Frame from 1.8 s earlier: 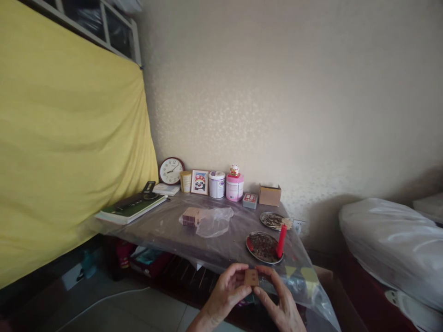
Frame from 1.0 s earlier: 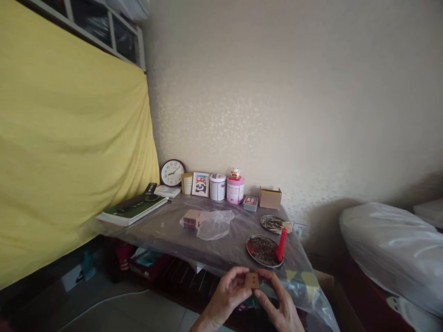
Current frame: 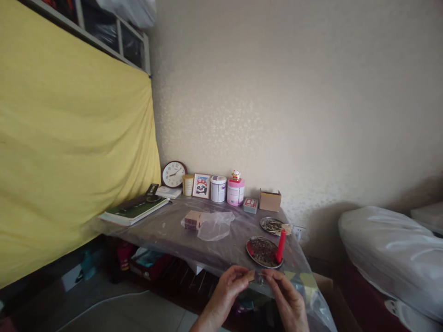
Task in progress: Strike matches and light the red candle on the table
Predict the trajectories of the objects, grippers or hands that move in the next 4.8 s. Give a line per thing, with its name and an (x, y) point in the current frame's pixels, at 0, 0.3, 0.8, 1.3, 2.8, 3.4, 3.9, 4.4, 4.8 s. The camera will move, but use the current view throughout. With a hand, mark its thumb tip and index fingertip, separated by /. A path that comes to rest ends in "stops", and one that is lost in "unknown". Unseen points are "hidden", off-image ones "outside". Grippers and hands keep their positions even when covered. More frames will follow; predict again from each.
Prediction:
small brown matchbox: (249, 276) (250, 277) (250, 277) (250, 277) (246, 270) stops
wooden matchstick: (261, 273) (260, 274) (257, 274) (257, 275) (253, 270) (253, 267) (252, 267) (253, 265) (260, 263)
left hand: (247, 280)/(248, 273) (249, 279)/(249, 275) (248, 280)/(249, 276) (249, 283)/(250, 275) (243, 273)/(246, 270) (241, 270)/(244, 270) (239, 269)/(242, 267) stops
right hand: (268, 282)/(266, 274) (265, 284)/(262, 275) (263, 284)/(260, 278) (263, 284)/(259, 275) (260, 279)/(256, 274) (259, 276)/(255, 269) (258, 274)/(255, 268) (262, 275)/(258, 270) (267, 272)/(263, 269)

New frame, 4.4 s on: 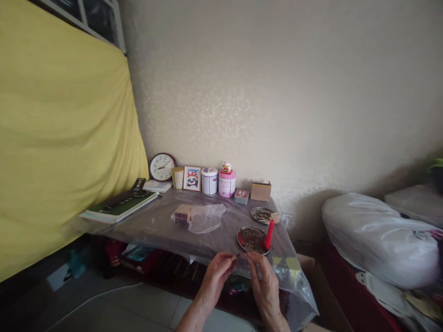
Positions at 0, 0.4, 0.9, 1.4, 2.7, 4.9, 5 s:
small brown matchbox: (233, 259) (234, 259) (227, 255) (227, 253) (230, 256) hidden (242, 268)
wooden matchstick: (242, 255) (250, 253) (258, 252) (262, 253) (263, 250) hidden hidden
left hand: (230, 259)/(232, 257) (229, 259)/(231, 257) (222, 254)/(226, 252) (222, 254)/(225, 252) (225, 256)/(227, 255) unknown
right hand: (251, 264)/(247, 260) (256, 261)/(252, 258) (265, 259)/(262, 256) (269, 258)/(267, 256) (269, 255)/(267, 255) (293, 233)/(290, 236) (285, 247)/(281, 251)

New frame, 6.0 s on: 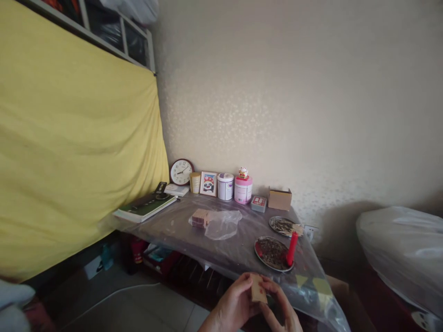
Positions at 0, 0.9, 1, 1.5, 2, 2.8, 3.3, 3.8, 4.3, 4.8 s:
small brown matchbox: (258, 290) (259, 287) (259, 287) (257, 289) (265, 307) (256, 316) (254, 319) (255, 324) (255, 328) (256, 320)
left hand: (251, 278)/(260, 279) (252, 278)/(263, 273) (253, 277)/(263, 273) (251, 278)/(258, 271) (259, 292)/(269, 286) (258, 298)/(265, 296) (257, 301)/(266, 300) (259, 307)/(269, 305) (261, 313)/(272, 314) (259, 305)/(269, 306)
right hand: (263, 305)/(262, 285) (260, 299)/(260, 279) (259, 298)/(260, 278) (267, 295)/(263, 281) (272, 289)/(272, 296) (268, 308)/(262, 314) (268, 316)/(262, 319) (268, 322)/(263, 325) (267, 326)/outside (268, 317)/(271, 321)

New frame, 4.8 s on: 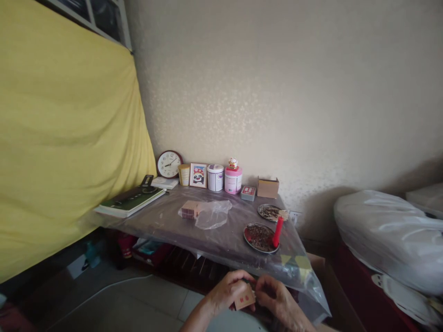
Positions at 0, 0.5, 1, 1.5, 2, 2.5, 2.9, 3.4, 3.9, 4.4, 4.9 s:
small brown matchbox: (244, 297) (245, 288) (254, 285) (256, 291) (255, 287) (248, 269) (247, 268) (247, 267) (247, 267) (248, 267) (249, 261)
wooden matchstick: hidden (252, 276) (260, 272) (261, 275) (271, 269) (259, 262) (257, 264) (263, 263) (256, 267) (257, 268) (264, 261)
left hand: (247, 283)/(256, 283) (245, 274)/(251, 271) (247, 298)/(257, 272) (253, 308)/(259, 279) (251, 303)/(257, 275) (245, 278)/(246, 258) (246, 277)/(246, 260) (247, 273)/(247, 263) (249, 268)/(250, 263) (247, 269)/(250, 264) (247, 263)/(250, 260)
right hand: (255, 293)/(258, 296) (254, 277)/(256, 284) (261, 273)/(263, 279) (264, 275)/(265, 281) (279, 267)/(281, 271) (265, 271)/(262, 266) (260, 273)/(257, 267) (269, 269)/(266, 265) (262, 278)/(257, 271) (264, 275)/(260, 270) (274, 269)/(271, 264)

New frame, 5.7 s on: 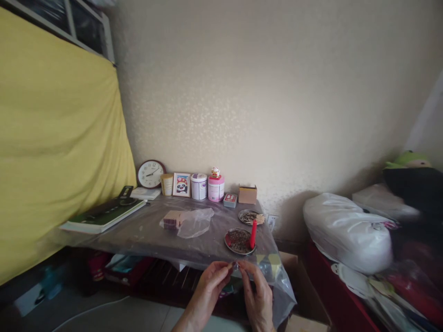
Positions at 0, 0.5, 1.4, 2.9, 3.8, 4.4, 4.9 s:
small brown matchbox: (229, 267) (231, 266) (216, 255) (210, 251) stops
wooden matchstick: (237, 264) (240, 264) (258, 251) (259, 229) (261, 220) stops
left hand: (226, 269)/(230, 266) (229, 267)/(233, 265) (214, 256)/(216, 252) (205, 252)/(208, 251) stops
right hand: (245, 273)/(240, 267) (248, 274)/(243, 268) (265, 255)/(260, 253) (265, 232)/(263, 231) (267, 222)/(268, 223) stops

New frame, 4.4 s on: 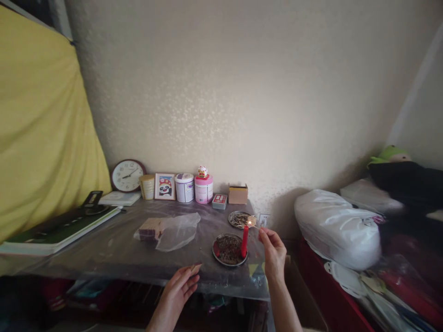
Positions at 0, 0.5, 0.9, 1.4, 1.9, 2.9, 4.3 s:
wooden matchstick: (255, 227) (253, 227) (253, 227) (253, 226) (253, 227) (253, 226) (272, 236)
right hand: (261, 231)/(261, 231) (259, 230)/(259, 231) (259, 230)/(259, 231) (259, 230)/(259, 231) (259, 230)/(259, 231) (259, 229)/(258, 232) (279, 233)/(279, 236)

